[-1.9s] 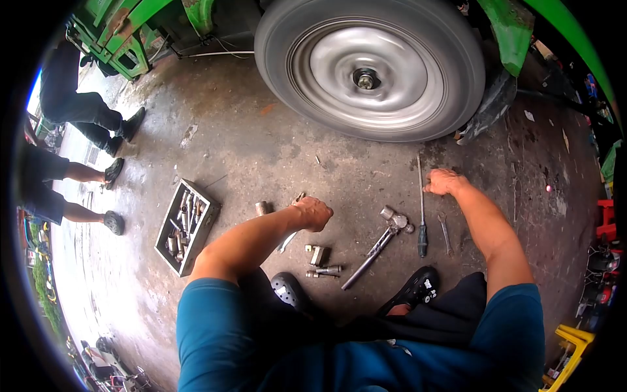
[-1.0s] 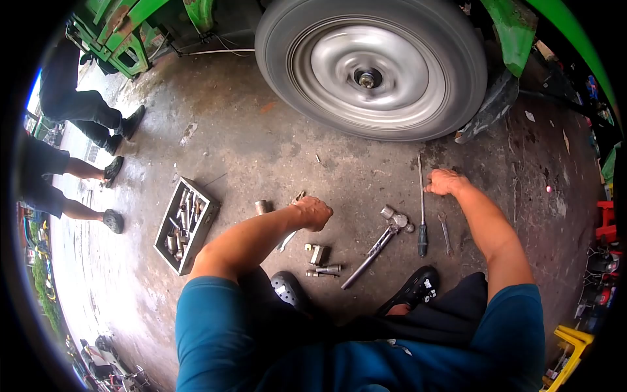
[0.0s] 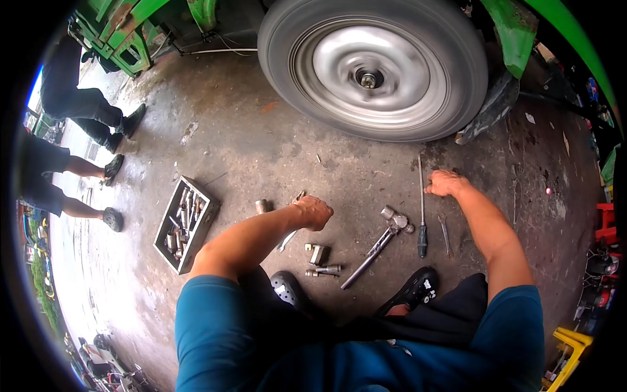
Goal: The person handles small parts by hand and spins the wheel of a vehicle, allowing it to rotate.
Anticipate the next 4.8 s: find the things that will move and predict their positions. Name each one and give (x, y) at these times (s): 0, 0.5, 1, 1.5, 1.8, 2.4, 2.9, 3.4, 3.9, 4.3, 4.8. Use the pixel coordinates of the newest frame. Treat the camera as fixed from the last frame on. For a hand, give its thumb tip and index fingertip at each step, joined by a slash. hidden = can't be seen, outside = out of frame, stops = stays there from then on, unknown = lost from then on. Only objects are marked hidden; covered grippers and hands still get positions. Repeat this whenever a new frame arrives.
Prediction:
left hand: (318, 218)/(321, 216) (319, 219)/(321, 216) (318, 219)/(322, 216) (316, 221)/(320, 218) (316, 220)/(321, 218) (317, 220)/(320, 217) (318, 219)/(322, 216) (324, 225)/(326, 222) (346, 218)/(354, 211) (322, 219)/(326, 213) (329, 220)/(333, 218)
right hand: (427, 192)/(430, 180) (427, 193)/(431, 181) (427, 192)/(431, 181) (426, 193)/(431, 184) (428, 194)/(432, 182) (427, 194)/(431, 183) (426, 193)/(431, 184) (428, 193)/(432, 184) (435, 200)/(442, 190) (426, 194)/(433, 184) (425, 196)/(429, 187)

